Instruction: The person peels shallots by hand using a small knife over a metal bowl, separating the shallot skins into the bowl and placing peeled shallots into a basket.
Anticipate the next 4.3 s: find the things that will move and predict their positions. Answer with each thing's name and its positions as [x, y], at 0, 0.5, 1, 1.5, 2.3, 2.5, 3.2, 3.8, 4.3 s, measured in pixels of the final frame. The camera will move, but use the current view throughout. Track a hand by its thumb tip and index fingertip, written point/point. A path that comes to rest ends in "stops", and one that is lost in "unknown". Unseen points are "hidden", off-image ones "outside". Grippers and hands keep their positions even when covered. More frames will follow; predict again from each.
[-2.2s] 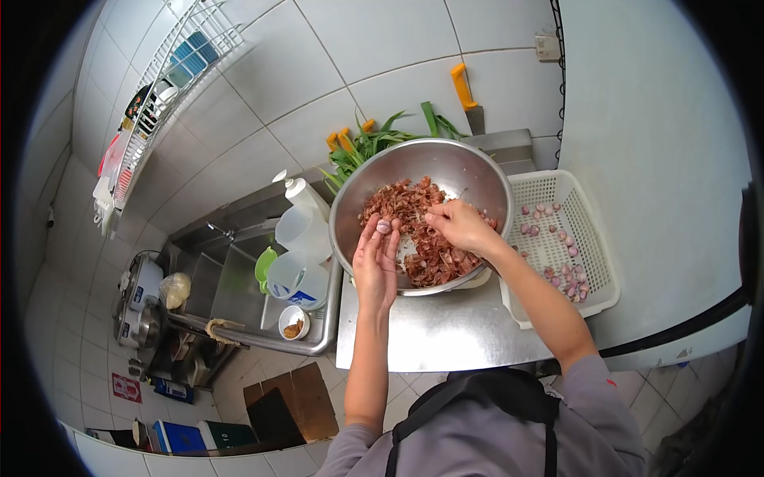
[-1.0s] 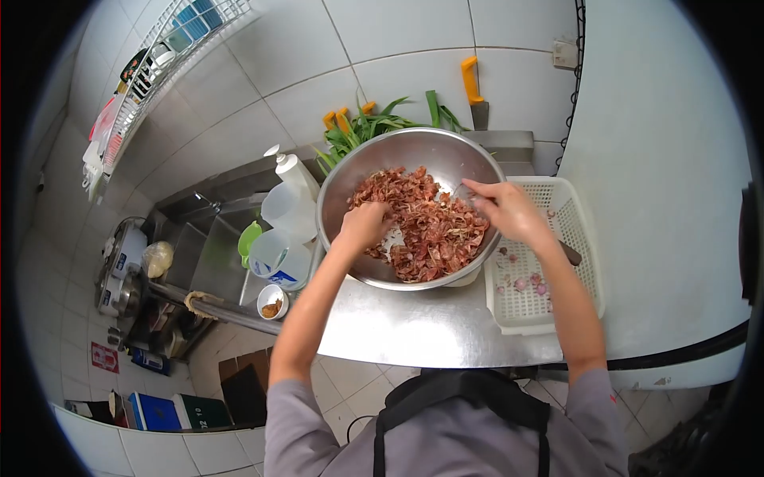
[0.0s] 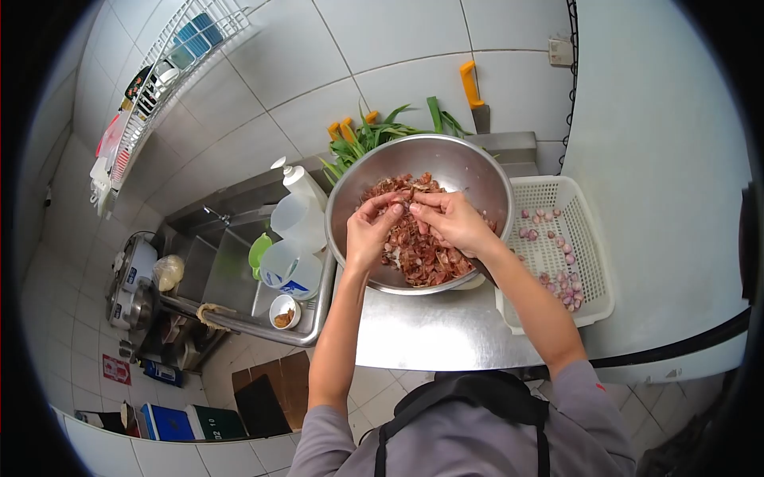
small knife with brown handle: [457, 241] [443, 252] [463, 232] [449, 242] [451, 229] [479, 220] [455, 224] [464, 228] [465, 231]
round shallot: [402, 206] [397, 203] [380, 202] [391, 209] [391, 204] [387, 205] [396, 206] [404, 206] [404, 201]
left hand: [401, 209]/[397, 197] [400, 209]/[395, 190] [375, 202]/[385, 188] [381, 205]/[392, 194] [381, 206]/[389, 189] [378, 209]/[384, 192] [391, 207]/[396, 194] [403, 208]/[398, 188] [406, 207]/[396, 189]
right hand: [415, 210]/[406, 199] [411, 193]/[412, 203] [427, 187]/[426, 194] [399, 216]/[392, 193] [410, 190]/[408, 188] [431, 190]/[433, 170] [419, 216]/[404, 201] [429, 197]/[419, 189] [422, 210]/[411, 185]

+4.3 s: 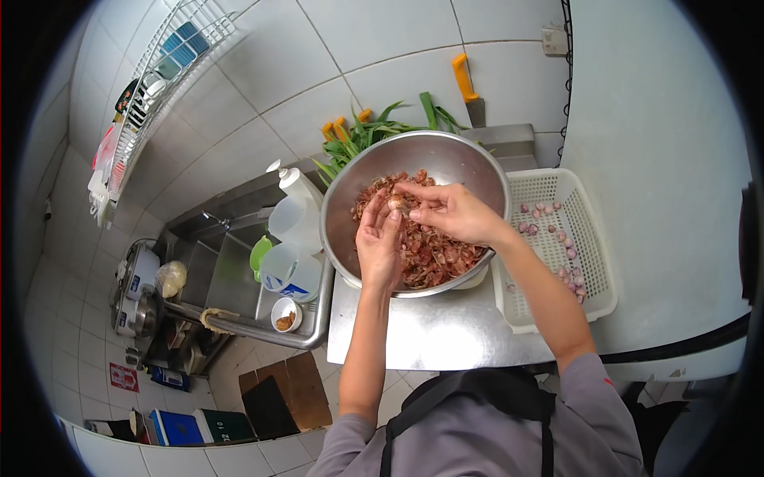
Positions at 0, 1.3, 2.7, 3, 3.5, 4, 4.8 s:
small knife with brown handle: [458, 231] [462, 240] [446, 253] [469, 232] [494, 194] [486, 214] [440, 237]
round shallot: [395, 203] [386, 207] [392, 209] [394, 217] [488, 247] hidden hidden
left hand: [397, 209]/[387, 190] [381, 213]/[384, 198] [387, 208]/[383, 197] [395, 222]/[386, 205] [484, 255]/[494, 241] [399, 216]/[404, 211] [377, 181]/[384, 179]
right hand: [413, 212]/[401, 186] [418, 202]/[407, 189] [407, 204]/[395, 195] [433, 186]/[422, 177] [448, 192]/[439, 182] [437, 203]/[434, 197] [399, 193]/[395, 179]

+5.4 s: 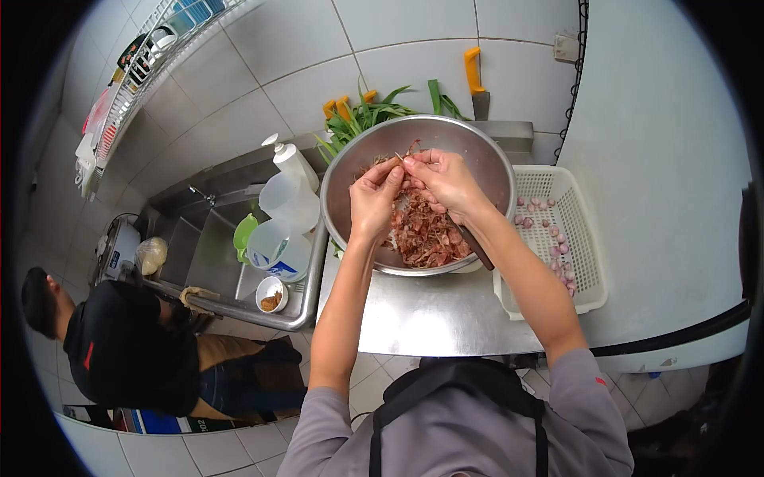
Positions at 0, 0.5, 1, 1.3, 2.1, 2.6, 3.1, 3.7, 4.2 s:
small knife with brown handle: [449, 216] [447, 222] [451, 227] [444, 226] [423, 230] [387, 233] [337, 284] [440, 224] [447, 228]
reddish-brown shallot: [395, 165] [399, 167] [390, 180] [387, 177] [370, 187] [268, 204] [213, 310] [349, 194] [375, 187]
left hand: [401, 170]/[403, 161] [401, 172]/[404, 172] [381, 178]/[392, 172] [382, 178]/[390, 173] [359, 187]/[375, 178] [271, 215]/[268, 203] [214, 315]/[215, 308] [350, 198]/[353, 194] [371, 198]/[372, 178]
right hand: [407, 160]/[410, 166] [410, 160]/[412, 163] [408, 171]/[409, 157] [402, 187]/[400, 170] [379, 192]/[380, 174] [292, 200]/[284, 195] [238, 278]/[228, 273] [373, 179]/[362, 180] [391, 176]/[385, 179]

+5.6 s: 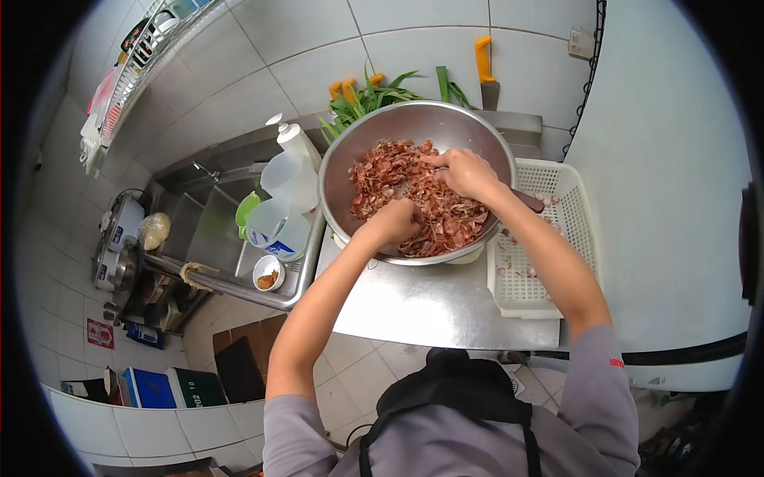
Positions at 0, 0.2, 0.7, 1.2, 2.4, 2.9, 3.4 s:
small knife with brown handle: [486, 182] [487, 179] [505, 168] hidden hidden hidden hidden
left hand: [414, 227]/[417, 222] [421, 228]/[419, 221] [478, 234]/[474, 228] [525, 264]/[532, 251] outside outside outside
right hand: [440, 175]/[431, 162] [440, 168]/[432, 151] [452, 158]/[447, 147] [426, 192]/[424, 188] [358, 458]/[348, 457] [411, 465]/[412, 457] outside

